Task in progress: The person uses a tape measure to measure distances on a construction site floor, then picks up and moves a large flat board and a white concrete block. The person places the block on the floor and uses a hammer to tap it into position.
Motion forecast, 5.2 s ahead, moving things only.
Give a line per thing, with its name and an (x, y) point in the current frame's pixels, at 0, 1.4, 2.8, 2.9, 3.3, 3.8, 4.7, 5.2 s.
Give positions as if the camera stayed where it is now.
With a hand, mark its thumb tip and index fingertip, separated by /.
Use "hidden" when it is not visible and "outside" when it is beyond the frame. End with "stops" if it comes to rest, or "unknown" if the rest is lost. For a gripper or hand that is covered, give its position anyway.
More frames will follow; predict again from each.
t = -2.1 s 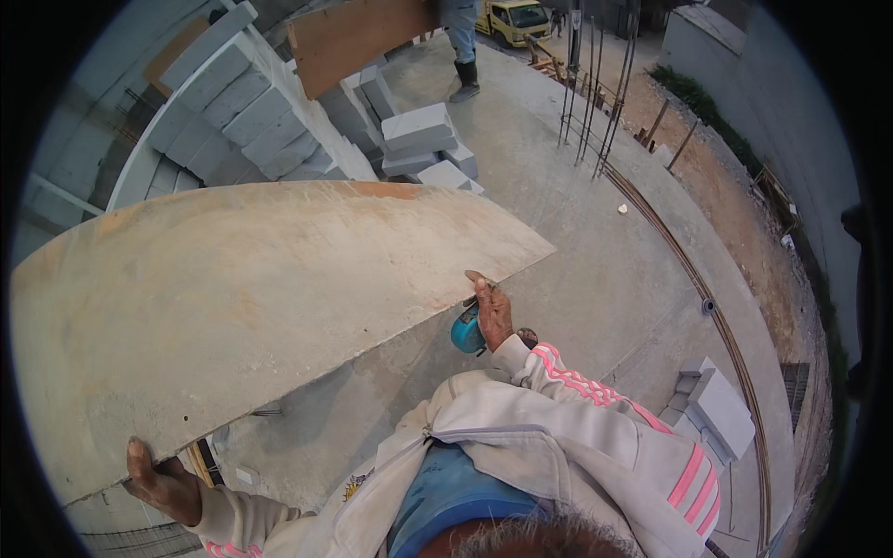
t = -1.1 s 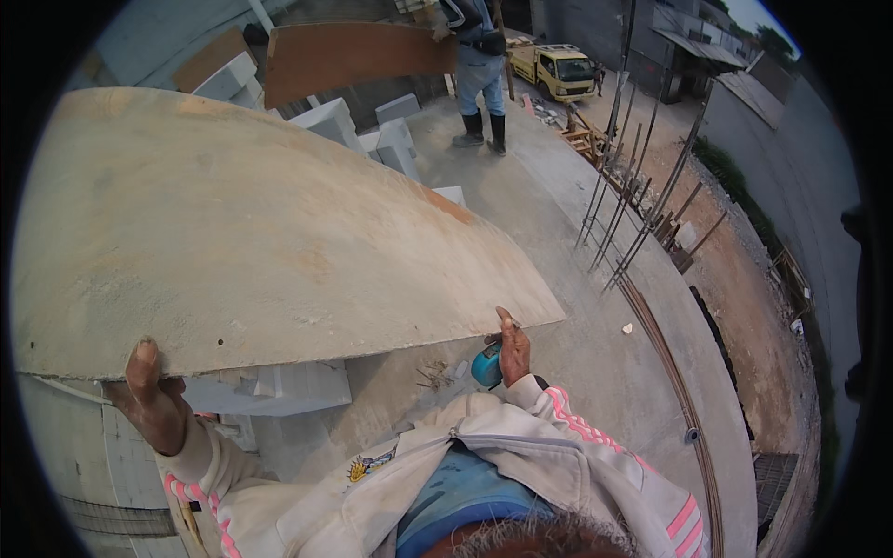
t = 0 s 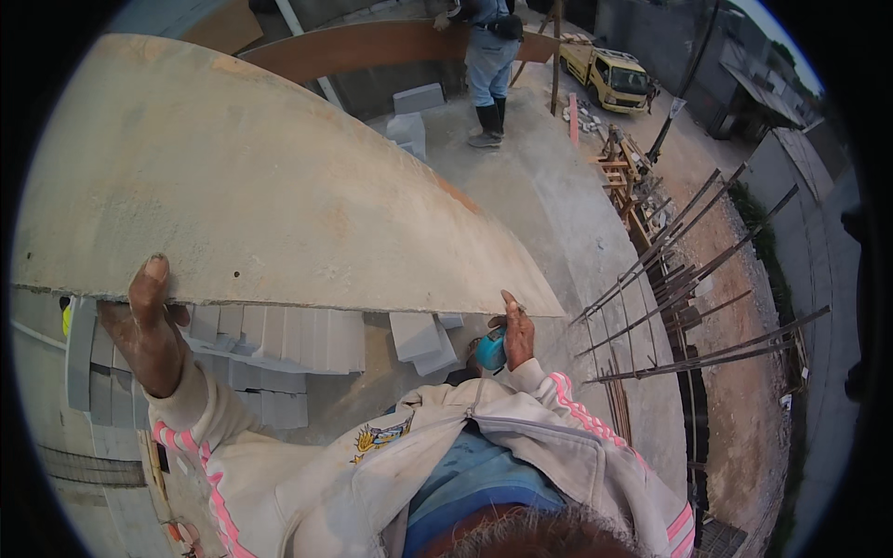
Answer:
large flat plywood board: (265, 202) (384, 74) (380, 98) (380, 97) (388, 95) (402, 98) (396, 90) (412, 73)
blue tape measure: (490, 352) (558, 156) hidden hidden hidden (441, 47) (458, 52) (460, 50)
left hand: (156, 264)/(132, 258) (436, 27)/(435, 39) (397, 76)/(397, 83) (396, 77)/(396, 84) (380, 82)/(382, 86) (361, 88)/(362, 92) (373, 78)/(376, 82) (385, 77)/(386, 81)
right hand: (514, 302)/(502, 294) (564, 129)/(557, 136) (514, 70)/(518, 80) (511, 68)/(516, 77) (473, 43)/(477, 50) (443, 38)/(448, 44) (458, 41)/(460, 47) (459, 38)/(460, 45)

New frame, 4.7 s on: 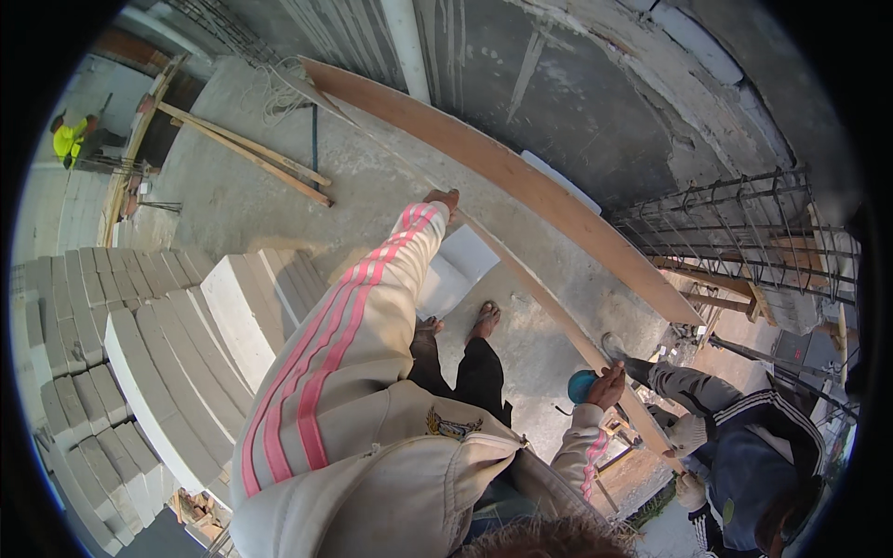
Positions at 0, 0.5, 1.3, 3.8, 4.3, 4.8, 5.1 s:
large flat plywood board: (481, 234) (536, 235) (487, 230) hidden hidden hidden hidden
blue tape measure: (582, 386) (618, 340) (420, 484) (274, 506) (272, 493) (224, 483) (199, 477)
left hand: (457, 191)/(452, 207) (468, 226)/(466, 228) (422, 275)/(418, 274) unknown
right hand: (619, 365)/(612, 361) (655, 319)/(644, 315) (441, 467)/(434, 469) (270, 513)/(276, 509) (268, 496)/(274, 493) (240, 494)/(247, 495) (220, 485)/(226, 483)

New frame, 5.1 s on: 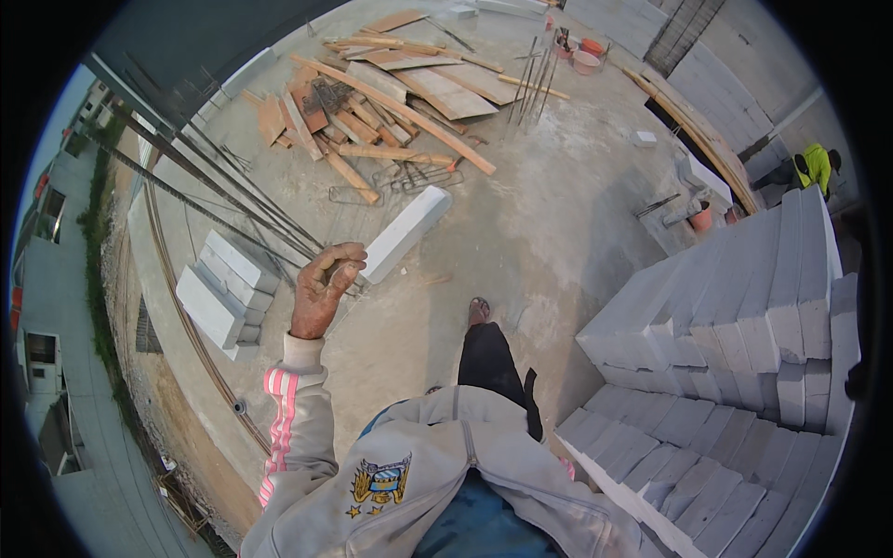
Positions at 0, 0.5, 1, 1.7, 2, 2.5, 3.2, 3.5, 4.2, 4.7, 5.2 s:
blue tape measure: (556, 370) (576, 251) (470, 155) (513, 214) (501, 212) (491, 194) (492, 173) (484, 155) (470, 196) (463, 251) (465, 251)
long wooden beam: (400, 107) (400, 107) (400, 107) (407, 118) (398, 117) (387, 97) (440, 62) (446, 77) (446, 77) hidden hidden
orange-handled hammer: hidden hidden (466, 158) (466, 158) (466, 158) (466, 158) (466, 158) (466, 158) (466, 158) (464, 159) (450, 143)
left hand: (355, 270)/(360, 254) (458, 222)/(454, 225) (452, 165)/(464, 167) (497, 226)/(507, 218) (486, 220)/(495, 212) (474, 197)/(484, 194) (481, 180)/(491, 181) (473, 164)/(483, 164) (463, 199)/(472, 202) (465, 250)/(461, 257) (434, 231)/(424, 236)
right hand: (535, 413)/(534, 423) (556, 228)/(561, 245) (460, 139)/(456, 139) (471, 172)/(478, 155) (457, 167)/(463, 162) (426, 118)/(432, 121) (465, 60)/(467, 64) (453, 66)/(457, 59) (477, 175)/(474, 173) (471, 163)/(463, 159) (449, 171)/(438, 165)

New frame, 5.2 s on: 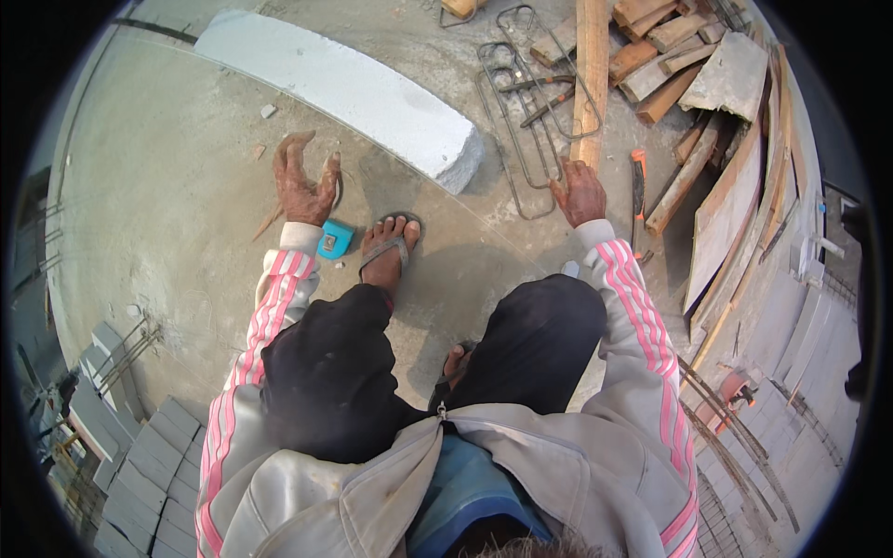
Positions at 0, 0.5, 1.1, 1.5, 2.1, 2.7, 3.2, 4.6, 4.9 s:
white concrete block: (349, 91) (334, 85) (336, 84) (363, 98) (367, 104) (362, 100) (371, 101) (365, 102) (385, 120)
left hand: (344, 159)/(319, 135) (358, 141)/(397, 62) (374, 139)/(415, 72) (414, 165)/(458, 103) (295, 127)/(279, 114) (263, 138)/(249, 129) (323, 103)/(320, 87) (290, 21)/(260, 30) (320, 85)/(302, 67)
right hand: (558, 185)/(572, 158) (545, 189)/(552, 168) (448, 176)/(442, 95) (489, 208)/(488, 128) (461, 217)/(482, 128) (471, 201)/(461, 126) (474, 197)/(464, 123) (477, 202)/(465, 127) (471, 211)/(478, 124)

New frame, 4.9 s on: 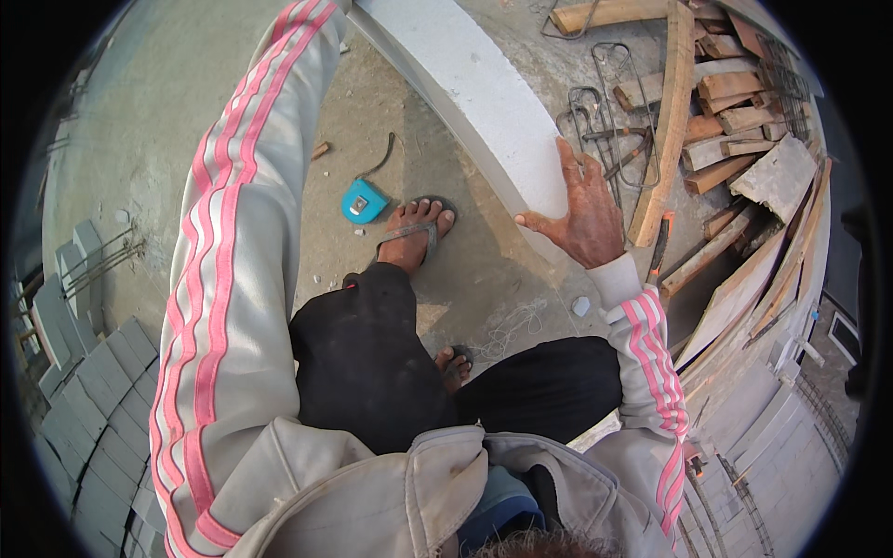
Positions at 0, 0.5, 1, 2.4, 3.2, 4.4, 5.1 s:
short wooden beam: (670, 126) (670, 126) (670, 126) (662, 101) (788, 288) (767, 298) (767, 298)
rectangular rebar stirrup: (624, 109) (624, 109) (624, 109) (624, 109) (624, 109) (759, 227) (742, 286)
left hand: (413, 41)/(398, 16) (433, 188)/(436, 166) (431, 86)/(415, 60) (526, 88)/(516, 61) (525, 88)/(508, 65) (526, 103)/(507, 80) (525, 95)/(505, 72)
right hand: (524, 222)/(563, 141) (536, 227)/(560, 151) (537, 224)/(558, 149) (624, 221)/(656, 218) (766, 273)/(770, 281) (787, 211)/(786, 234) (574, 171)/(609, 151)

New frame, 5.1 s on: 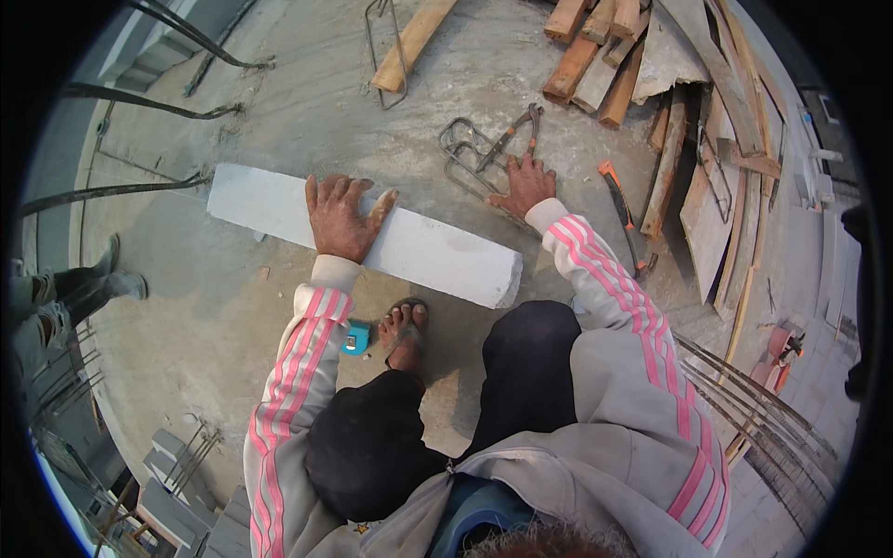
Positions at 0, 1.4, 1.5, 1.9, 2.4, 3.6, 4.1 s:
bunch of rebar stirrups: (481, 167) (556, 203) (555, 179) (323, 56) stops
metal pincers: (519, 134) (481, 72) (415, 65) (213, 237) (271, 291) (277, 355) (270, 352)
left hand: (392, 196)/(368, 186) (463, 123)/(454, 131) (411, 145)/(402, 147) (253, 302)/(254, 303) (304, 358)/(299, 359) (317, 396)/(315, 399) (316, 389)/(312, 395)
right hand: (495, 199)/(513, 157) (566, 248)/(585, 218) (562, 209)/(572, 191) (460, 13)/(499, 3) (696, 159)/(705, 155) (403, 80)/(411, 77) (312, 63)/(325, 47)

